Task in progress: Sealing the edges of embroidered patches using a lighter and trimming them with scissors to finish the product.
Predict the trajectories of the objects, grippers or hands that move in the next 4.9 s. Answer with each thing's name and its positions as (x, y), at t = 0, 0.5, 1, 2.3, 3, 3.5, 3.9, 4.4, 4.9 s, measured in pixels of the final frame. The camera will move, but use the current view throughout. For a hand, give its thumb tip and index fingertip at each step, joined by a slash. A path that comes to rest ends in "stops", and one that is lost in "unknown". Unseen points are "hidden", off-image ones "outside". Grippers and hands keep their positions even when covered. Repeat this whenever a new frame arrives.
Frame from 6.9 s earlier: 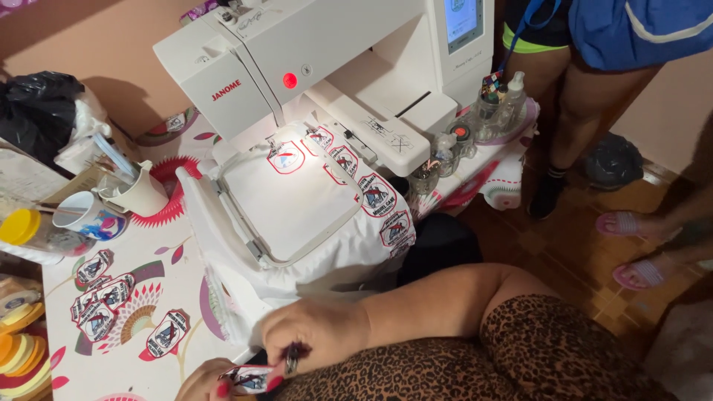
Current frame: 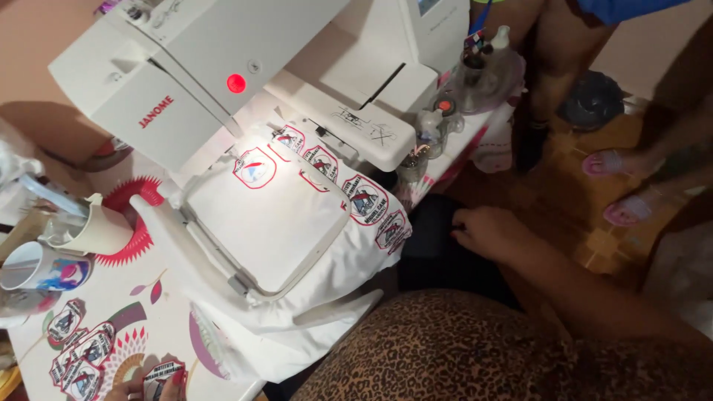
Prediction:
embroidered shield patch with red border: hidden hidden (142, 361) (100, 283) (107, 284) stops

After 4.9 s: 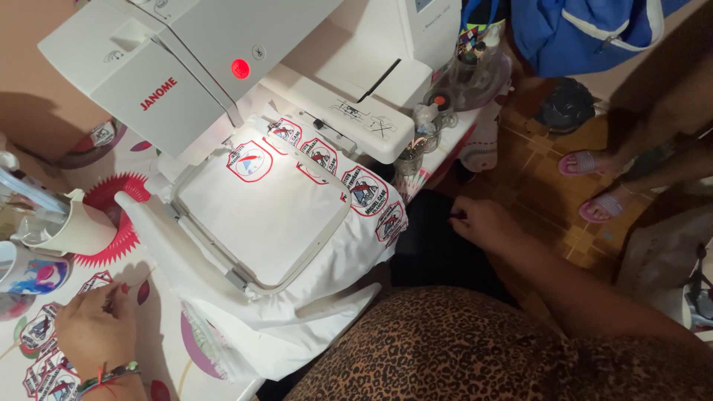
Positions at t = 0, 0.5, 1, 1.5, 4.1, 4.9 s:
embroidered shield patch with red border: (96, 284) (86, 292) (75, 302) (74, 304) (102, 293) (102, 293)
embroidered shield patch with red border: (40, 326) (40, 326) (40, 326) (40, 326) (127, 316) outside
left hand: (116, 289)/(116, 284) (121, 295)/(116, 288) (111, 303)/(116, 298) (111, 300)/(113, 298) (98, 344)/(83, 355) outside
right hand: (452, 223)/(455, 215) (454, 224)/(456, 216) (454, 220)/(461, 216) (453, 222)/(460, 220) (472, 298)/(453, 293) (250, 400)/(264, 398)

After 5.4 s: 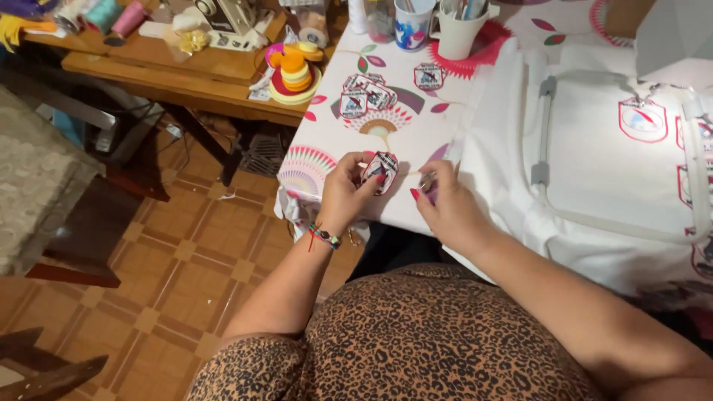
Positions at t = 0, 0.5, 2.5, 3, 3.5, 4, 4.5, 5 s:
embroidered shield patch with red border: (380, 173) (376, 159) (377, 156) (379, 161) (379, 161) (379, 161) (379, 161) (381, 153)
purple lighter: (428, 186) (427, 162) (416, 169) stops
large gold-handled scissors: hidden hidden hidden hidden hidden (484, 130) (442, 171) (439, 218)
left hand: (382, 181)/(374, 161) (376, 168)/(364, 149) (374, 163)/(363, 148) (460, 160)/(459, 156) (471, 162)/(471, 143) (489, 141)/(474, 136) (437, 194)/(443, 202) (391, 171)/(399, 165)
right hand: (420, 197)/(427, 172) (415, 201)/(412, 186) unknown

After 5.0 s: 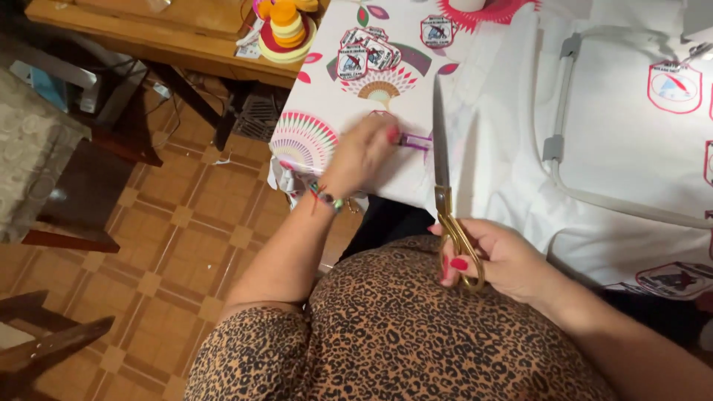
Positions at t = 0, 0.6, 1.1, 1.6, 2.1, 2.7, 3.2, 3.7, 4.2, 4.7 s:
embroidered shield patch with red border: (382, 120) (381, 129) (398, 130) (404, 130) (403, 136) (412, 156) (419, 155) (416, 155) (402, 149) (395, 164)
large gold-handled scissors: (443, 195) (438, 208) (441, 207) (443, 209) (453, 193) (454, 189) (449, 182) (447, 185) (453, 171) (436, 180)
left hand: (393, 142)/(401, 135) (381, 120)/(380, 110) (390, 125)/(394, 104) (392, 133)/(395, 109) (391, 137)/(392, 122) (405, 164)/(402, 132) (410, 168)/(407, 131) (411, 170)/(409, 133) (390, 153)/(393, 132) (383, 156)/(388, 142)
right hand: (451, 259)/(434, 236) (476, 235)/(458, 255) (483, 239)/(452, 247) (483, 243)/(455, 247) (450, 255)/(469, 219) (442, 245)/(477, 211) (439, 236)/(475, 202) (435, 239)/(469, 207) (453, 207)/(447, 212) (422, 234)/(456, 200)

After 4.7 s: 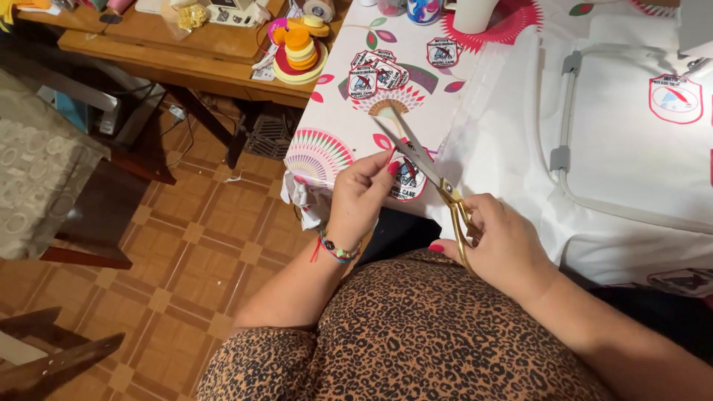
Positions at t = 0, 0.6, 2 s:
embroidered shield patch with red border: (405, 174) (417, 181) (430, 223)
left hand: (394, 166)/(398, 152) (403, 178)/(408, 158) (424, 200)/(427, 201)
right hand: (433, 241)/(466, 207) (433, 246)/(467, 207) (430, 246)/(439, 225)

